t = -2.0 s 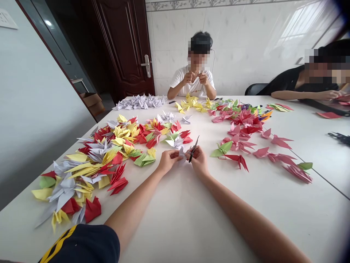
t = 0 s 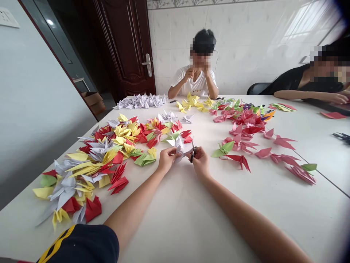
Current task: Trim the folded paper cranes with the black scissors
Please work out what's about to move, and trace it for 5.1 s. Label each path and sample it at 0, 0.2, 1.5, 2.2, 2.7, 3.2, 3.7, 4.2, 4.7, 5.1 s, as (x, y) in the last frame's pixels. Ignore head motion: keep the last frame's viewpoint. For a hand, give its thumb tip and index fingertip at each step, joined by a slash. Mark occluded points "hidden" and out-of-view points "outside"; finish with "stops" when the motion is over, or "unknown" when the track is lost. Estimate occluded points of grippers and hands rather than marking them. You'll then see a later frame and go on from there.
black scissors: (193, 151) (197, 148) (187, 158) stops
white paper crane: (179, 149) (179, 147) (172, 145) stops
left hand: (183, 153)/(181, 151) (179, 151)/(177, 148) (170, 147)/(168, 145) stops
right hand: (186, 153)/(195, 155) (188, 152)/(194, 152) (185, 163)/(198, 162) (189, 161)/(196, 161) stops

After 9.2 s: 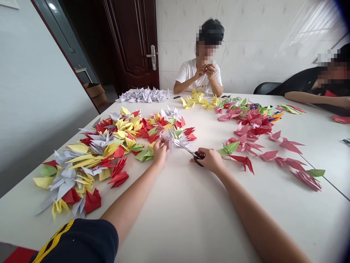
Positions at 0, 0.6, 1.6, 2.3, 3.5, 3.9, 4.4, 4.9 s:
black scissors: (193, 153) (195, 150) (219, 137) (224, 135) (200, 134) (203, 150) (200, 152) (200, 152)
white paper crane: (170, 139) (177, 132) (209, 132) (209, 129) (191, 114) stops
left hand: (168, 139)/(168, 140) (166, 137)/(168, 137) (170, 139)/(172, 142) (172, 140)/(173, 143) (174, 143)/(176, 147) (179, 146)/(181, 149) (125, 131)/(122, 123) (117, 125)/(120, 123)
right hand: (191, 158)/(202, 158) (191, 154)/(205, 156) (214, 141)/(222, 144) (223, 140)/(231, 139) (197, 140)/(201, 142) (197, 155)/(202, 161) (194, 157)/(201, 162) (194, 156)/(200, 161)

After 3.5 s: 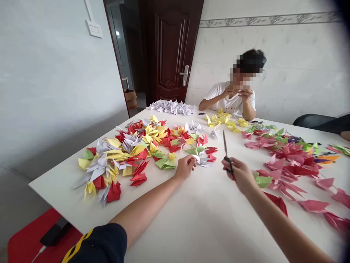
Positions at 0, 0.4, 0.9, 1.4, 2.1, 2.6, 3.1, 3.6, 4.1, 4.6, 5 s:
black scissors: (226, 155) (227, 173) (223, 174) (223, 173) (226, 173) (223, 173) stops
yellow paper crane: hidden hidden hidden hidden (206, 171) (205, 168) (203, 164) (201, 161) stops
left hand: (196, 158)/(197, 162) (202, 161)/(202, 164) (153, 135)/(153, 128) (149, 129)/(152, 128) (207, 175)/(214, 168) (207, 173)/(208, 162) unknown
right hand: (222, 161)/(225, 164) (219, 176)/(224, 184) (216, 177)/(222, 185) (216, 176)/(221, 184) (219, 175)/(222, 182) (216, 175)/(220, 182) (216, 176)/(220, 183) stops

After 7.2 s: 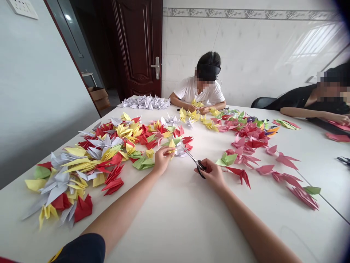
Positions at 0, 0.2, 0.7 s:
black scissors: (196, 162) (190, 169) (189, 168)
right hand: (196, 169)/(203, 169) (194, 174)/(198, 174) (190, 174)/(197, 175)

